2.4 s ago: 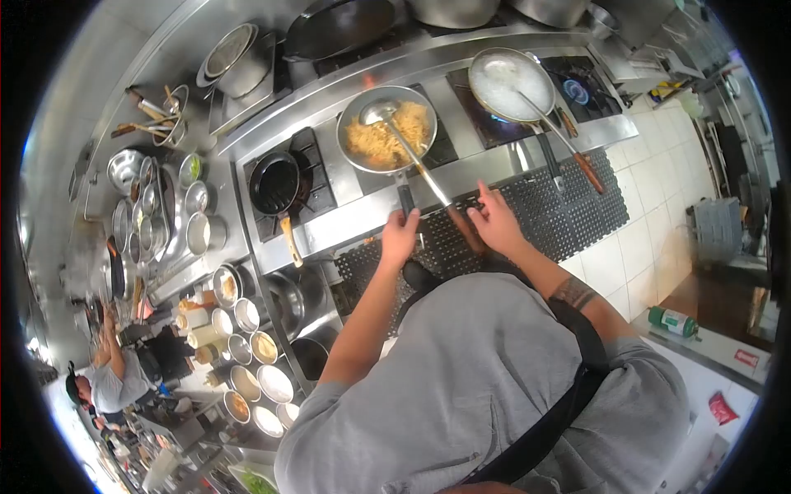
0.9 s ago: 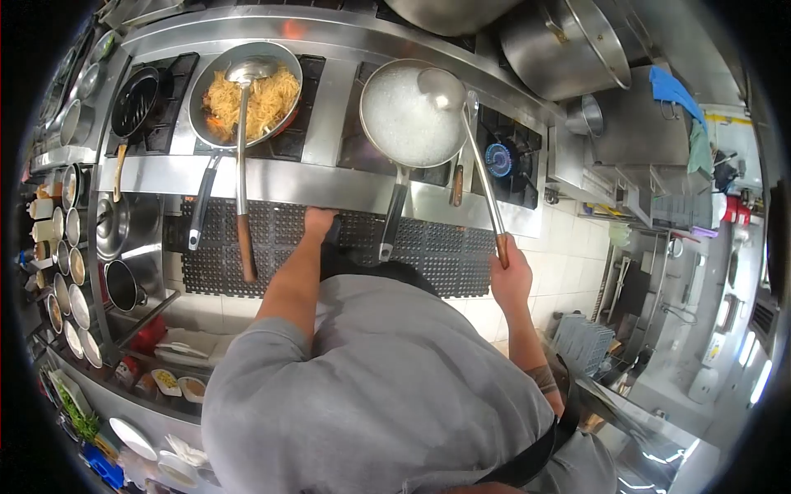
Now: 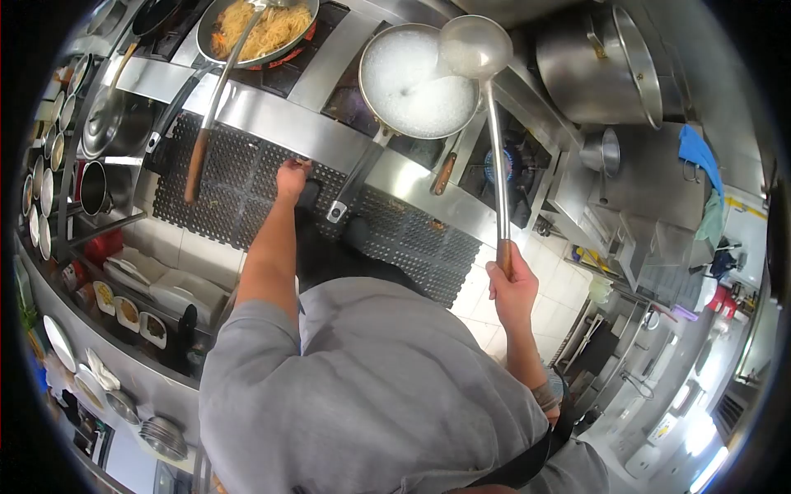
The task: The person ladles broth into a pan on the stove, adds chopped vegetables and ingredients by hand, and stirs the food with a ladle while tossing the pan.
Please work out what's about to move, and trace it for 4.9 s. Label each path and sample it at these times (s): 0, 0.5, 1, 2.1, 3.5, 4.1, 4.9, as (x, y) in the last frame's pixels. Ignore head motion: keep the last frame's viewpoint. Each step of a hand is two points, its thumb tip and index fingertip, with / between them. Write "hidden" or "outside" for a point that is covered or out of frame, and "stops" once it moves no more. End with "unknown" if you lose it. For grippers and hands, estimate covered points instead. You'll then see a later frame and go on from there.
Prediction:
steel ladle with wooden handle: (496, 142) (455, 155) (437, 187) (395, 232) (489, 222) (437, 231) (496, 153)
small steel bowl: hidden hidden (122, 430) (47, 298) (76, 300) (119, 391) (116, 386)
pale chopped food pieces: hidden hidden hidden (65, 259) hidden hidden (434, 106)
left hand: (310, 162)/(301, 162) (309, 163)/(297, 160) (206, 282)/(210, 278) (76, 298)/(73, 290) (103, 307)/(101, 299) (127, 385)/(130, 373) (342, 208)/(340, 205)
right hand: (489, 265)/(501, 241) (447, 263)/(453, 262) (429, 239)/(433, 241) (389, 277)/(393, 278) (494, 249)/(484, 245) (464, 305)/(482, 275) (485, 222)/(499, 198)

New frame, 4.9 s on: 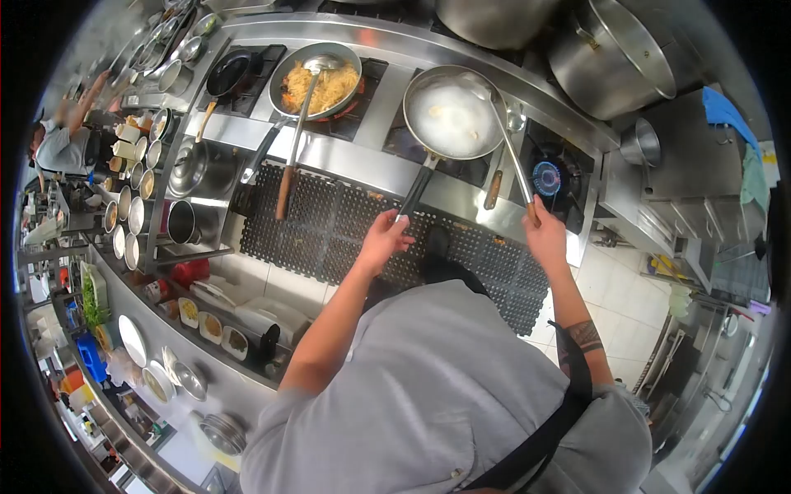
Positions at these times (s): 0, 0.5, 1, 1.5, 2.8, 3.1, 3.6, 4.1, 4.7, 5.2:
steel ladle with wooden handle: (512, 153) (509, 153) (524, 180) (491, 164) (503, 176) (520, 161) (524, 154) (515, 149) (518, 145) (512, 152)
left hand: (402, 218)/(402, 219) (410, 210)/(411, 216) (411, 212)/(406, 222) (406, 215)/(403, 228) (367, 285)/(363, 292) (397, 289)/(389, 293) (391, 295)/(384, 300) (369, 276)/(366, 283) (382, 280)/(375, 286) (381, 286)/(376, 289)
right hand: (526, 220)/(534, 197) (542, 225)/(535, 211) (566, 265)/(570, 239) (515, 244)/(526, 219) (523, 245)/(521, 227) (538, 232)/(541, 209) (544, 218)/(547, 196) (531, 215)/(538, 192) (545, 227)/(547, 205) (532, 230)/(534, 229)

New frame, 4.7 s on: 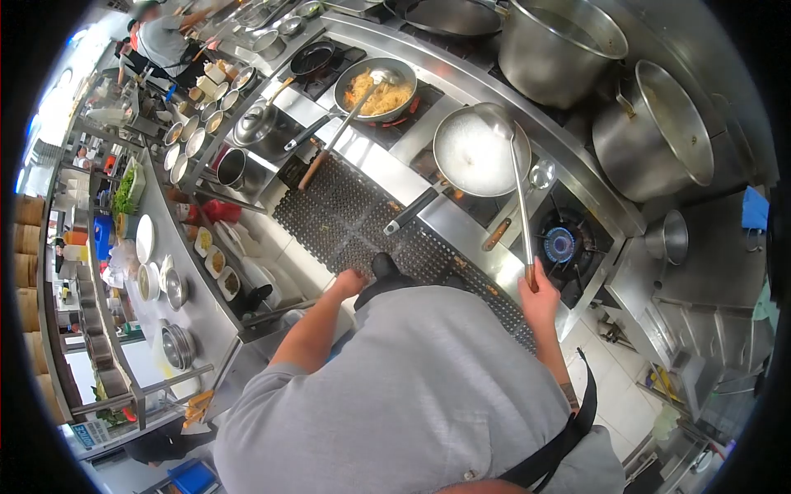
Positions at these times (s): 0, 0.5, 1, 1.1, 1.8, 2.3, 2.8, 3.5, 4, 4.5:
steel ladle with wooden handle: (520, 191) (516, 198) (505, 205) (500, 203) (452, 198) (472, 201) stops
left hand: (368, 278)/(361, 282) (364, 282)/(359, 284) (394, 224)/(389, 217) (400, 215)/(394, 207) (404, 206)/(403, 206) (396, 207)/(391, 198) (400, 206)/(398, 206) (402, 205)/(401, 206) (397, 204)/(396, 203) (396, 201)/(401, 207)
right hand: (522, 278)/(533, 258) (512, 279)/(515, 279) (482, 278)/(484, 280) (474, 281)/(476, 282) (439, 255)/(443, 255) (452, 260)/(458, 260) (449, 259)/(457, 259) (450, 269)/(459, 268) unknown

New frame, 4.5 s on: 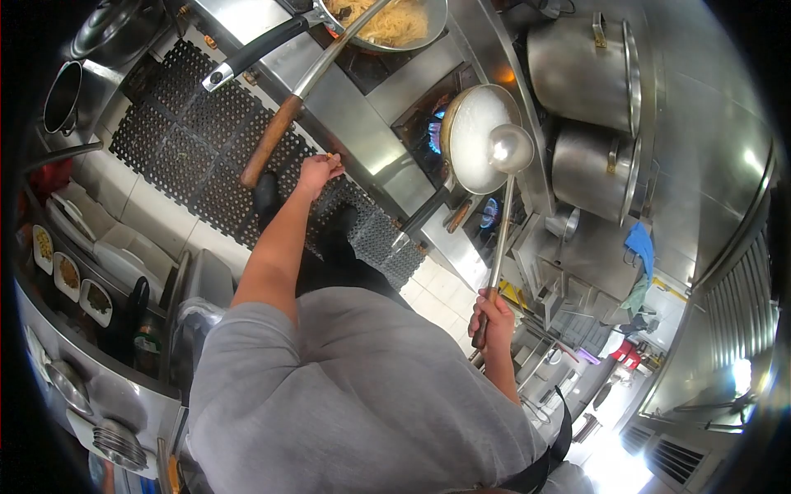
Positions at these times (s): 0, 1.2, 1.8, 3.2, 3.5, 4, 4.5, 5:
frying pan with foamy broth: (482, 140) (483, 141) (492, 162) (514, 225) stops
steel ladle with wooden handle: (504, 228) (503, 235) (515, 250) (521, 291) (514, 305) (517, 312) (530, 288) (535, 292)
pale chopped food pieces: hidden hidden hidden (516, 245) (520, 250) (533, 254) (523, 236) (522, 241)
brass stove knob: (332, 157) (340, 165) (340, 165) (395, 221) (398, 223) (416, 239) stops
left hand: (337, 154)/(339, 161) (414, 213)/(411, 221) (433, 243)/(428, 238) (410, 228)/(400, 223) (409, 227)/(399, 222) (462, 288)/(459, 283) (480, 300)/(481, 289) (480, 301)/(479, 293)
right hand: (481, 298)/(480, 293) (476, 305)/(472, 301) (481, 317)/(481, 309) (502, 336)/(502, 338) (499, 355)/(501, 358) (511, 359)/(514, 355) (507, 331)/(513, 324) (511, 331)/(513, 328)

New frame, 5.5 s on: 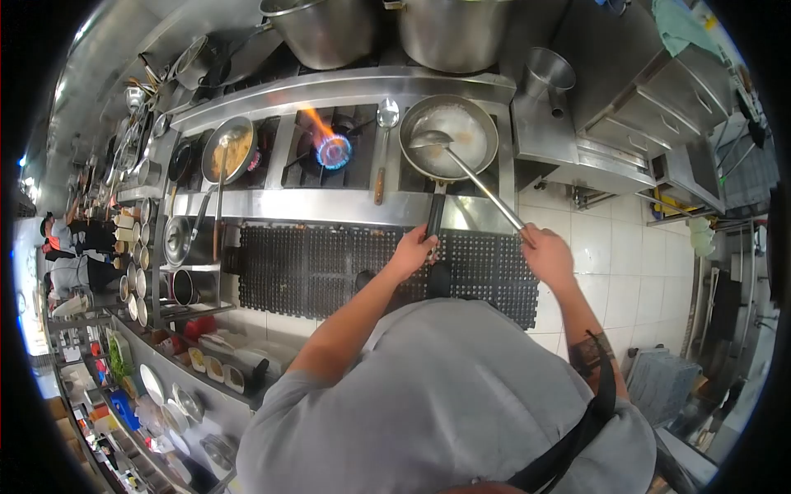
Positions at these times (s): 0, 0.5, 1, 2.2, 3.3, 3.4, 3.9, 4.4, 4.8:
steel ladle with wooden handle: (480, 184) (497, 181) (493, 184) (486, 193) (491, 196) (503, 187) (507, 187) (504, 188) (513, 183)
pale chopped food pieces: (451, 140) (454, 160) (447, 162) (435, 159) (433, 158) (438, 157) (441, 149) stops
left hand: (435, 238)/(439, 229) (436, 238)/(437, 236) (437, 235)/(440, 236) (437, 234)/(440, 235) (437, 234)/(439, 237) (437, 234)/(439, 238) (402, 253)/(405, 259) (358, 305)/(358, 310) (371, 282)/(368, 283)
right hand: (526, 243)/(528, 227) (518, 245)/(521, 240) (517, 247)/(520, 244) (512, 246)/(515, 254) (511, 251)/(512, 256) (516, 246)/(518, 251) (517, 249)/(519, 249) (524, 248)/(526, 251) (515, 256)/(522, 252)

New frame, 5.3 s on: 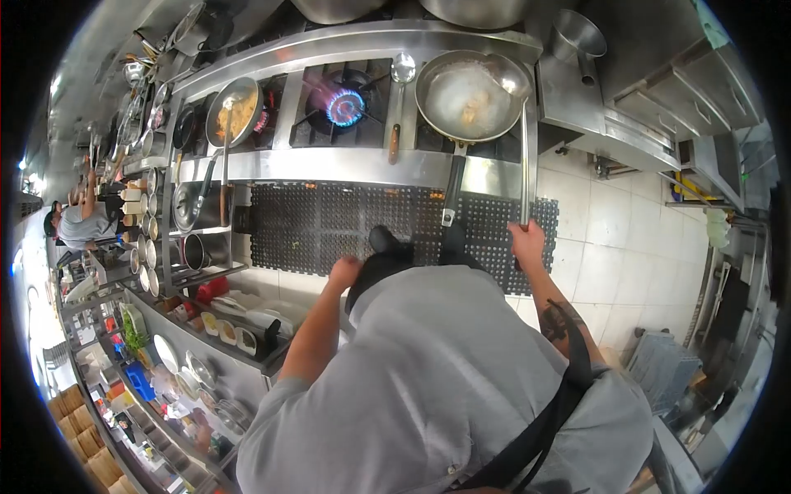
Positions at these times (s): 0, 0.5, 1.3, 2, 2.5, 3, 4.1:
steel ladle with wooden handle: (524, 154) (505, 150) (497, 148) (402, 129) (424, 145) (427, 153) (357, 163)
brass stove knob: (391, 190) (391, 190) (391, 190) (391, 190) (391, 190) (333, 179) (331, 182)
left hand: (363, 262)/(360, 264) (340, 268)/(342, 272) (330, 265)/(331, 267) (335, 290)/(338, 292) (312, 208)/(319, 212) (311, 180)/(316, 180) (312, 190)/(305, 188)
right hand: (511, 224)/(516, 230) (499, 217)/(505, 222) (491, 216)/(497, 223) (412, 175)/(422, 180) (450, 184)/(456, 189) (454, 181)/(459, 187) (338, 231)/(343, 216)

